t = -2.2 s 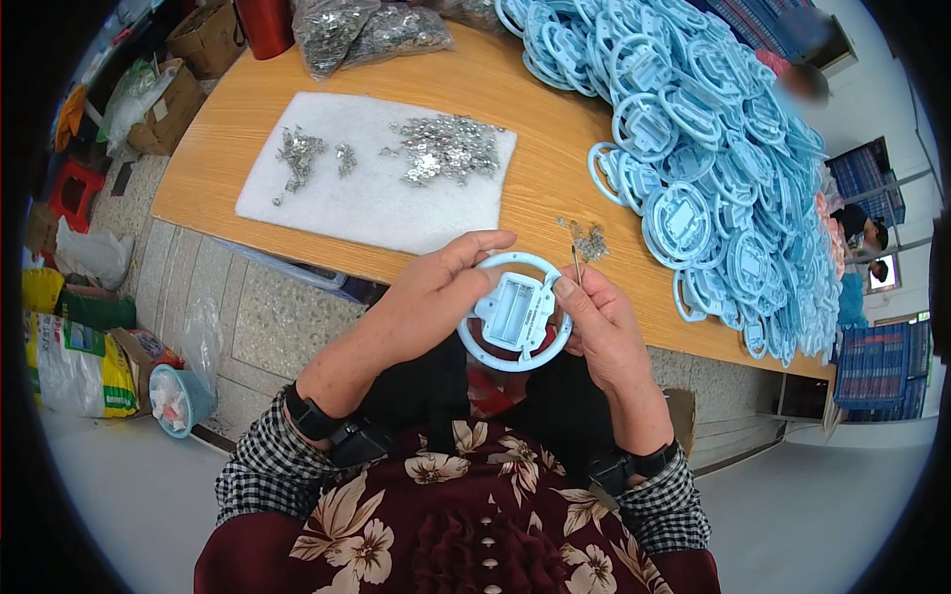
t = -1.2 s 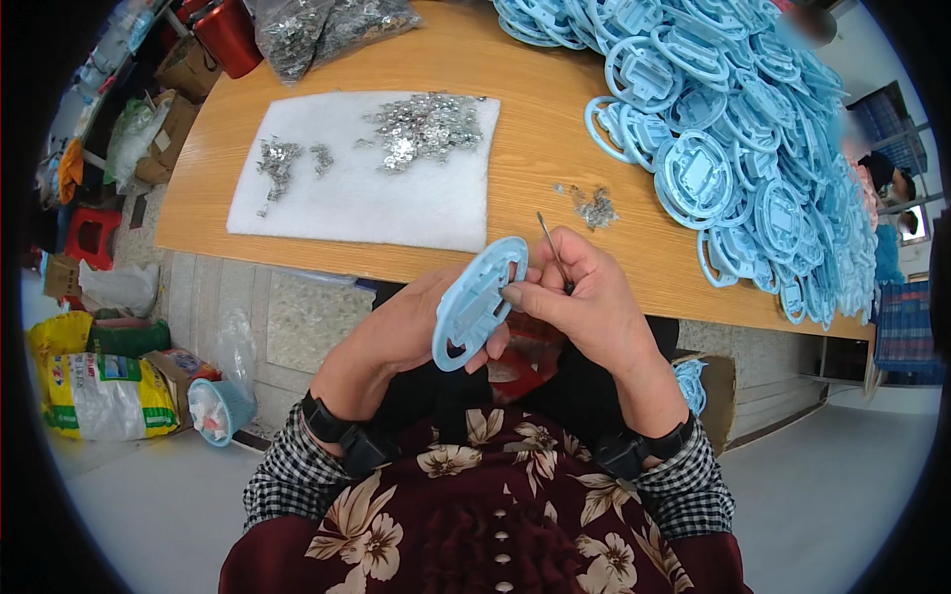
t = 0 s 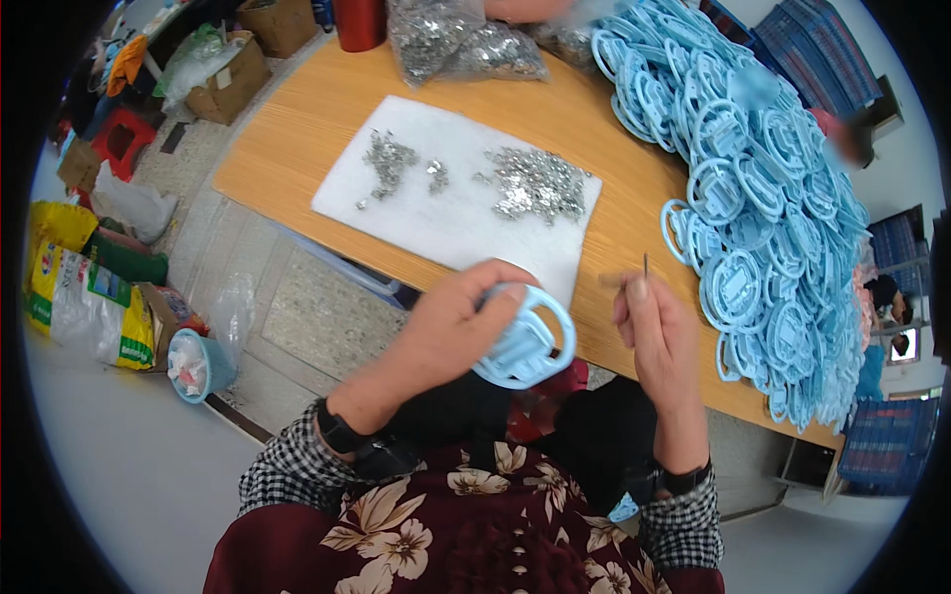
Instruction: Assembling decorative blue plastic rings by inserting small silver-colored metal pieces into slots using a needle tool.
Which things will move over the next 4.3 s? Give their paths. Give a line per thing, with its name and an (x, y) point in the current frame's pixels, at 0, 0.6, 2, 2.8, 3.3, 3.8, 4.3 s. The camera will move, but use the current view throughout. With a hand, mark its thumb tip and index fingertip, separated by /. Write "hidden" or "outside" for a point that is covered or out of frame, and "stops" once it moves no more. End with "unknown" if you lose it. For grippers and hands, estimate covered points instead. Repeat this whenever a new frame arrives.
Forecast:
blue plastic ring: (522, 337) (462, 339) (456, 355) (444, 352) (454, 356) stops
needle tool: (645, 273) (675, 233) (443, 177) (484, 143) (491, 116) (456, 106) (381, 133)
tiny cluster of silver metal pieces: (437, 175) (437, 175) (431, 186) (417, 189) stops
left hand: (523, 304)/(532, 301) (473, 264)/(481, 253) (495, 287)/(495, 268) (485, 292)/(487, 278) (491, 291)/(491, 274) stops
right hand: (625, 290)/(611, 296) (672, 252)/(669, 244) (450, 200)/(452, 174) (488, 153)/(494, 151) (495, 127)/(501, 122) (453, 126)/(460, 119) (372, 153)/(396, 145)

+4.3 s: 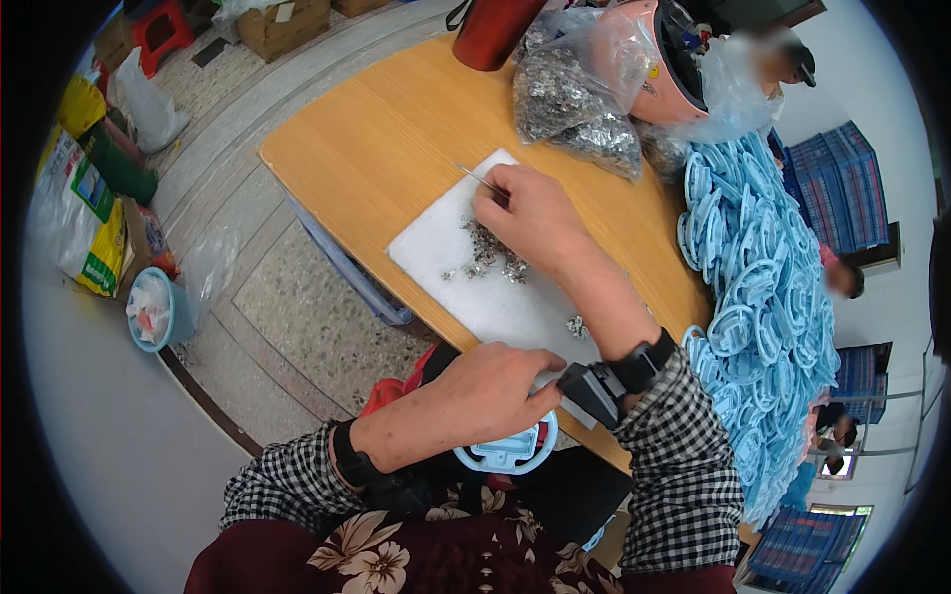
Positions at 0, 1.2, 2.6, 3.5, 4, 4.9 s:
blue plastic ring: (505, 440) (501, 442) (488, 426) (492, 436) (489, 422) (551, 413)
needle tool: (484, 183) (489, 197) (677, 351) (529, 265) (666, 366) (642, 412)
small pile of silver metal pieces: (492, 248) hidden (654, 386) stops
tiny cluster of silver metal pieces: (514, 270) (514, 270) (514, 270) (613, 341) (651, 369) hidden
left hand: (553, 389)/(553, 367) (553, 390)/(550, 370) (541, 372)/(537, 360) (548, 384)/(548, 368) (543, 370)/(541, 359) (573, 368)/(576, 368)
right hand: (472, 204)/(492, 200) (486, 208)/(498, 212) (672, 356)/(677, 353) (529, 289)/(535, 279) (657, 381)/(664, 379) (628, 418)/(633, 412)

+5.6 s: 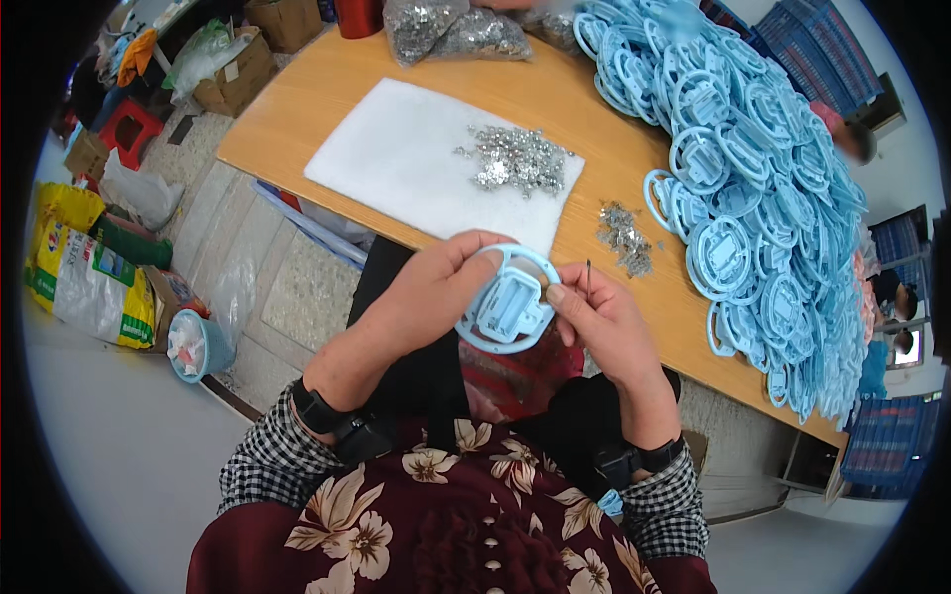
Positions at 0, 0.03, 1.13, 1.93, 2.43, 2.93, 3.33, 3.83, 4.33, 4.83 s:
blue plastic ring: (507, 298) (507, 303) (555, 258) stops
needle tool: (588, 278) (588, 282) (619, 266) (644, 296) (653, 261) (729, 329) (766, 367) (737, 377) (716, 373) (709, 374)
clear plastic bag of metal pieces: (421, 27) (421, 27) (421, 27) outside outside (730, 235) (748, 290) (714, 310) (707, 317) (707, 316)
left hand: (495, 246)/(513, 245) (495, 254)/(514, 252) (420, 25)/(416, 17) outside unknown
right hand: (553, 283)/(541, 283) (552, 290)/(540, 289) (609, 279)/(613, 268) (632, 297)/(629, 295) (638, 280)/(645, 257) (690, 335)/(756, 280) (734, 361)/(761, 319) (706, 371)/(722, 341) (692, 375)/(704, 343) (687, 373)/(699, 341)

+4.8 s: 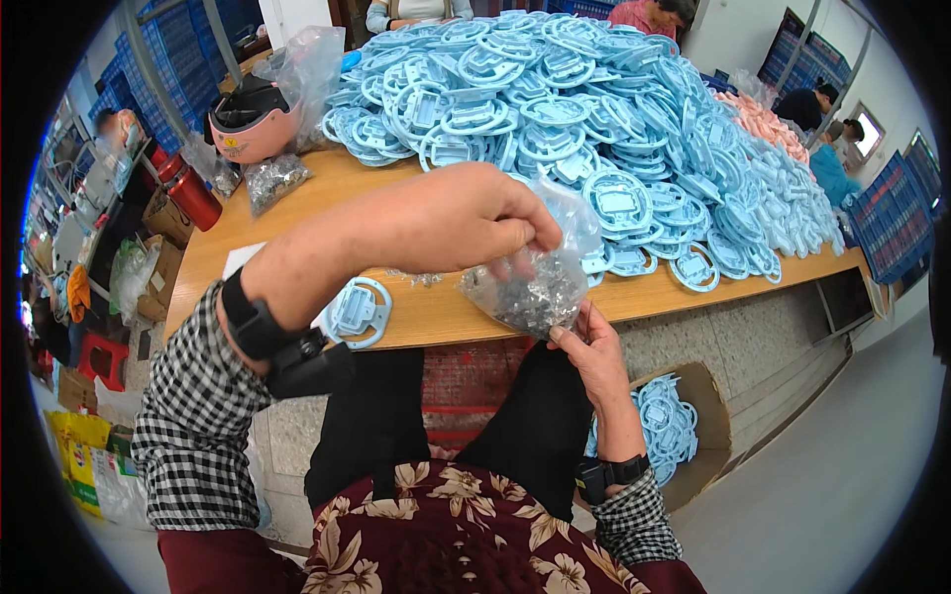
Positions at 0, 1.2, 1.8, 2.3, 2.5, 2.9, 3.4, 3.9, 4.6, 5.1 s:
needle tool: (588, 316) hidden (597, 312) (592, 292) (589, 293) (596, 293) (598, 292) (600, 287) (477, 221) hidden
clear plastic bag of metal pieces: (535, 270) (536, 276) (555, 285) (512, 267) (511, 267) (507, 261) (504, 264) (512, 254) (400, 209) (288, 197)
left hand: (520, 243)/(528, 248) (540, 327)/(548, 283) (550, 325)/(551, 292) (543, 320)/(550, 274) (537, 319)/(542, 275) (533, 312)/(546, 273) (522, 308)/(536, 270) (522, 269)/(536, 245) (402, 209)/(420, 186) (295, 192)/(305, 171)
right hand: (556, 330)/(561, 295) (546, 335)/(552, 296) (559, 328)/(563, 302) (555, 306)/(558, 278) (555, 303)/(555, 275) (559, 299)/(561, 275) (559, 299)/(564, 274) (562, 293)/(564, 273) (426, 253)/(441, 225) (327, 209)/(334, 192)

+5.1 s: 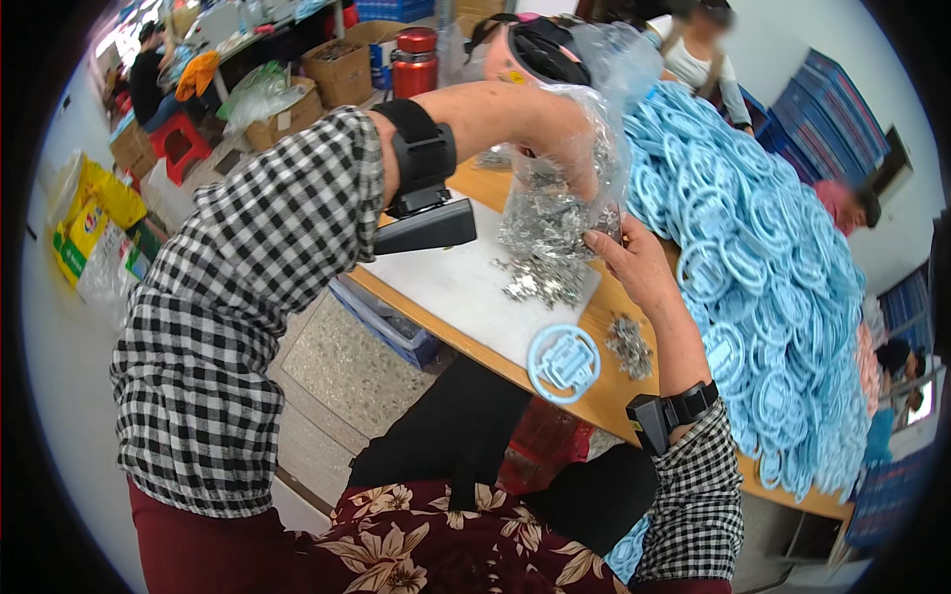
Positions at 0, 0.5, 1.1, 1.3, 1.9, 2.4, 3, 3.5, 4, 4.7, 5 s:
needle tool: hidden hidden (577, 129) (571, 127) (555, 139) hidden hidden hidden hidden (574, 145) (580, 141)
clear plastic bag of metal pieces: (562, 193) (519, 164) (527, 174) (527, 173) (522, 183) (513, 177) (506, 174) (513, 179) (517, 185) (527, 176) (532, 175)
handful of silver metal pieces: hidden hidden hidden hidden (520, 129) (486, 134) (459, 159) (450, 177) (456, 207) (448, 210) (435, 212)
left hand: (580, 200)/(590, 181) (525, 163)/(529, 157) (530, 178)/(532, 173) (531, 174)/(532, 169) (525, 179)/(542, 155) (515, 181)/(530, 148) (495, 203)/(508, 169) (472, 230)/(491, 216) (460, 253)/(482, 244) (471, 274)/(497, 240) (472, 231)/(495, 207)
right hand: (591, 241)/(595, 222) (567, 206)/(566, 210) (573, 137)/(570, 129) (564, 135)/(567, 133) (562, 148)/(568, 154) (546, 148)/(554, 152) (537, 154)/(542, 156) (544, 158)/(550, 160) (551, 162)/(558, 165) (570, 153)/(575, 156) (579, 151)/(583, 155)

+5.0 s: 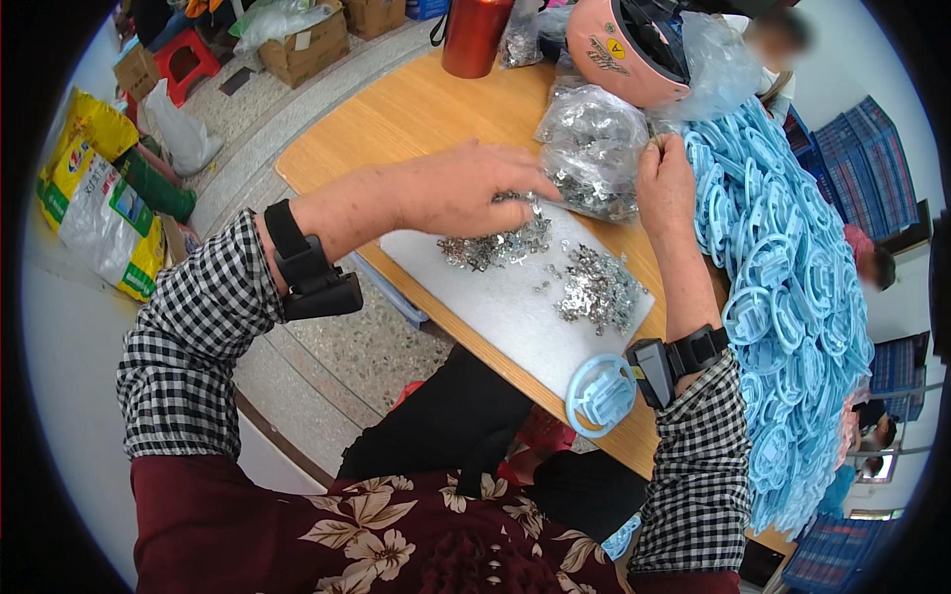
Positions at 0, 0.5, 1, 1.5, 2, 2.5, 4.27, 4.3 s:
needle tool: (654, 134) (666, 138) (667, 150) (662, 155) (656, 160) (662, 164) hidden hidden
left hand: (520, 218)/(550, 193) (512, 139)/(508, 134) (549, 118)/(535, 117) (596, 122)/(607, 118) (587, 178)/(589, 160) (595, 182)/(598, 168) (547, 200)/(563, 186) (542, 203)/(558, 189)

